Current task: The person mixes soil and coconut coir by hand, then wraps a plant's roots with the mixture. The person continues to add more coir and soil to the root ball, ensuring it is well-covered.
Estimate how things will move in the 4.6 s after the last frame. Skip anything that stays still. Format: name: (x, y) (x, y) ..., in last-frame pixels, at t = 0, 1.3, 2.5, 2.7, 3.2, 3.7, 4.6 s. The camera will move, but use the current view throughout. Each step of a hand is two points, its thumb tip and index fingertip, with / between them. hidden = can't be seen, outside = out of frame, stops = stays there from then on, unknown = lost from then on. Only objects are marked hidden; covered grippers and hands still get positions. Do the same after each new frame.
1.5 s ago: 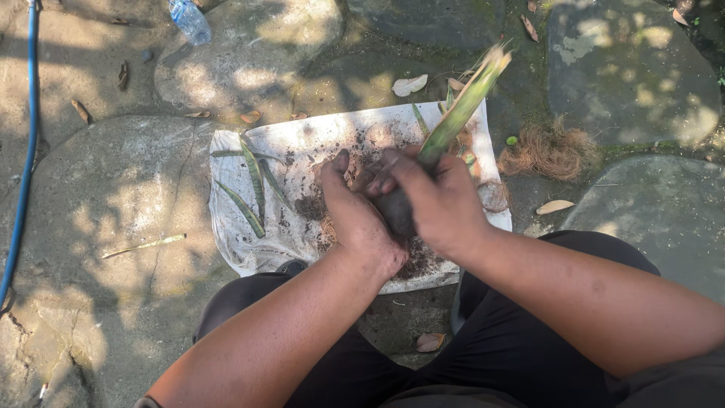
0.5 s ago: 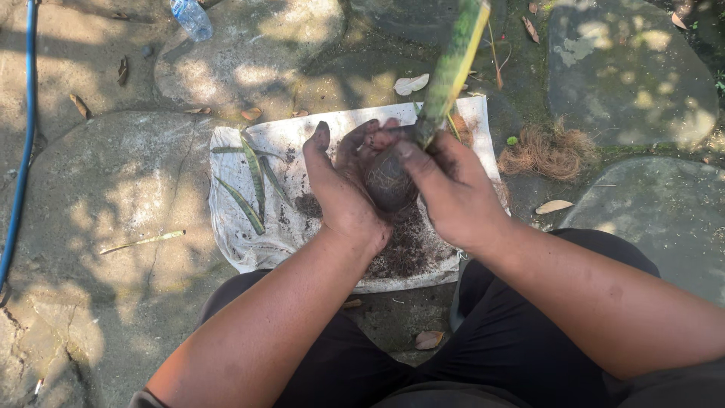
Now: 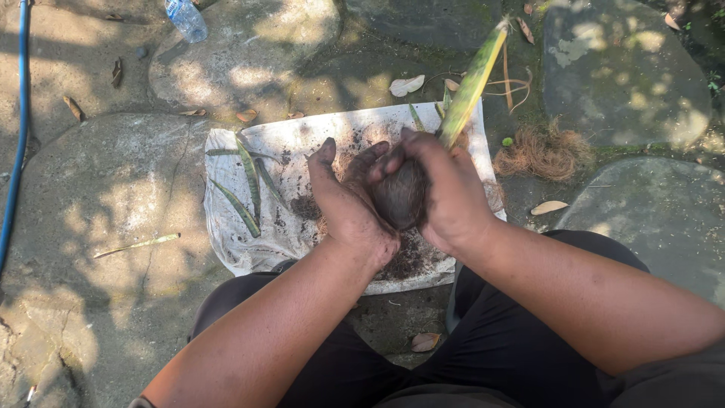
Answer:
snake plant with dark soil root ball: (436, 151) (439, 185) (460, 166) (448, 172) (447, 165) (427, 141) (420, 146)
left hand: (326, 151)/(383, 150) (327, 145)/(398, 140) (338, 145)/(402, 142) (331, 142)/(401, 139) (328, 139)/(395, 138) (316, 133)/(359, 112) (337, 150)/(383, 148)
right hand: (411, 134)/(393, 158) (393, 188)/(386, 179) (421, 167)/(410, 152) (405, 169)/(389, 174) (403, 166)/(394, 151) (433, 129)/(395, 130) (398, 166)/(381, 142)

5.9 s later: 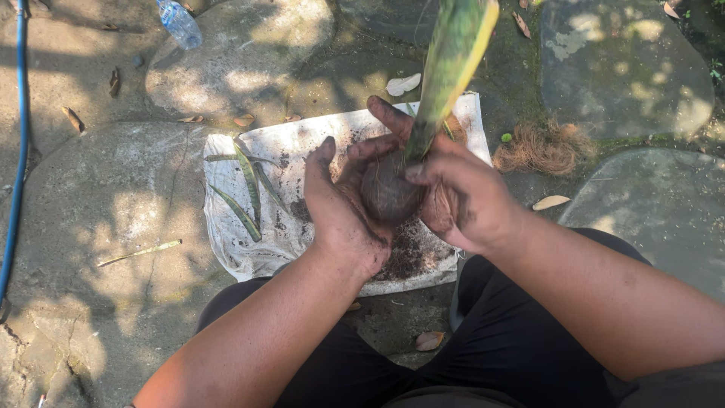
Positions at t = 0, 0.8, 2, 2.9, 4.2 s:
snake plant with dark soil root ball: (417, 145) (397, 127) (390, 155) (423, 175) (431, 169)
left hand: (321, 142)/(385, 144) (303, 138)/(360, 124) (328, 144)/(393, 136) (324, 144)/(398, 142) (317, 144)/(383, 135)
right hand: (413, 172)/(366, 111) (411, 126)/(368, 129) (400, 183)/(370, 157) (382, 177)/(371, 182) (364, 190)/(371, 171)

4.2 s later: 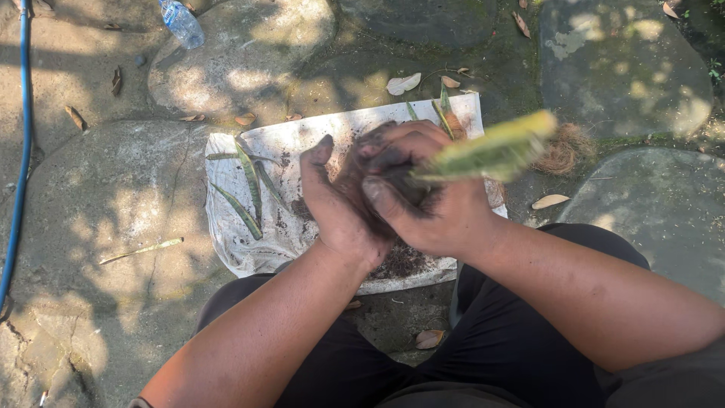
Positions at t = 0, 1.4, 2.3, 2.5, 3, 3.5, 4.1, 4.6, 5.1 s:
snake plant with dark soil root ball: (434, 170) (418, 156) (417, 183) (418, 139) (413, 179) (401, 177) (393, 161) (423, 145) (419, 193)
left hand: (321, 145)/(386, 136) (319, 148)/(378, 136) (331, 151)/(398, 140) (324, 152)/(384, 150) (325, 161)/(384, 150) (328, 151)/(400, 146) (313, 151)/(376, 142) (310, 146)/(371, 134) (326, 157)/(389, 146)
right hand: (367, 189)/(374, 171) (387, 178)/(380, 157) (369, 192)/(370, 181) (391, 150)/(381, 150) (380, 197)/(374, 186) (378, 205)/(369, 168) (377, 202)/(367, 166) (392, 164)/(387, 154) (382, 207)/(384, 197)

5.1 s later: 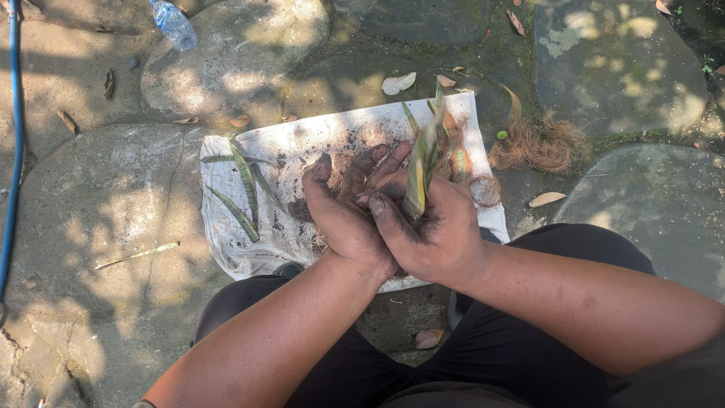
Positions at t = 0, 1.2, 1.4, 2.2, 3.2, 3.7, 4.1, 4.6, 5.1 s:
snake plant with dark soil root ball: (416, 193) (441, 186) (437, 178) (417, 148) (382, 169) (375, 128) (358, 121) (433, 128) (429, 127)
left hand: (322, 158)/(385, 146) (345, 149)/(407, 152) (340, 157)/(395, 162) (327, 153)/(376, 155) (330, 147)/(392, 139) (361, 135)/(375, 130) (403, 152)/(375, 132) (400, 176)/(361, 103) (379, 145)/(388, 119)
right hand: (378, 207)/(380, 197) (390, 194)/(383, 174) (383, 178)/(379, 194) (416, 144)/(385, 152) (377, 197)/(372, 165) (447, 118)/(397, 104) (459, 109)/(423, 110) (400, 137)/(394, 137) (421, 122)/(393, 136)

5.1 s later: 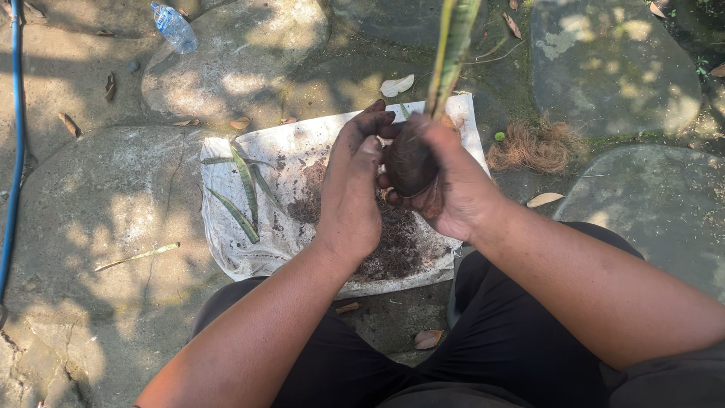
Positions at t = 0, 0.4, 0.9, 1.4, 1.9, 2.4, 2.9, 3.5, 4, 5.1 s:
snake plant with dark soil root ball: (426, 125) (348, 124) (358, 128) (384, 138) (408, 158) (395, 162) (424, 155) (422, 91) (403, 112) (349, 198)
bundle of brown coconut coir: (538, 147) (538, 147) (538, 147) (538, 147) (538, 147) (538, 147) (538, 147) (538, 147) (538, 147) (548, 48)
left hand: (375, 143)/(385, 117) (377, 131)/(372, 125) (380, 129)/(385, 126) (364, 139)/(410, 146) (376, 157)/(416, 159) (369, 163)/(405, 151) (394, 157)/(404, 112) (349, 73)/(345, 56) outside (335, 18)/(363, 32)
right hand: (418, 119)/(390, 134) (439, 143)/(394, 141) (427, 156)/(415, 139) (400, 200)/(418, 117) (439, 157)/(394, 141) (417, 160)/(386, 134) (409, 143)/(381, 149) (396, 115)/(406, 105) (388, 136)/(420, 115) (522, 93)/(544, 87)

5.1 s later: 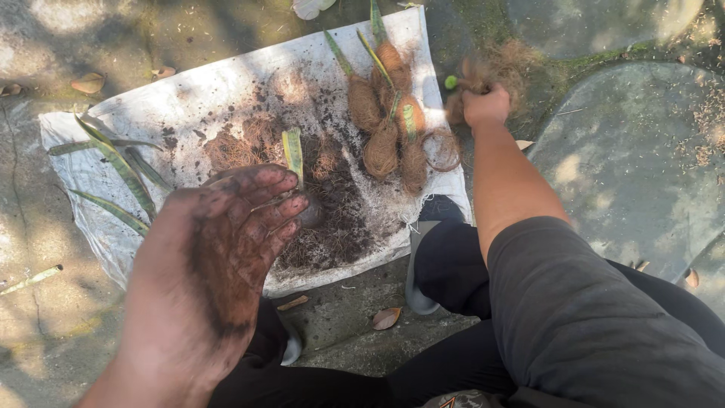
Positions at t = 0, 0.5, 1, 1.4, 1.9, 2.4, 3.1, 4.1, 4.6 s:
bundle of brown coconut coir: (494, 75) (433, 51) (363, 211) outside outside outside outside outside outside
left hand: (210, 188)/(259, 179) (243, 207)/(277, 202) (261, 285)/(242, 219) (183, 383)/(161, 245) outside/(167, 258) (180, 363)/(208, 261) (244, 352)/(242, 300) (234, 368)/(207, 289) (243, 371)/(213, 298)
right hand: (465, 88)/(487, 76) (475, 18)/(484, 13) (409, 94)/(418, 35) outside/(240, 328) (288, 320)/(271, 285) (278, 332)/(264, 295) (281, 337)/(263, 302) (288, 330)/(273, 294) (284, 346)/(260, 303)

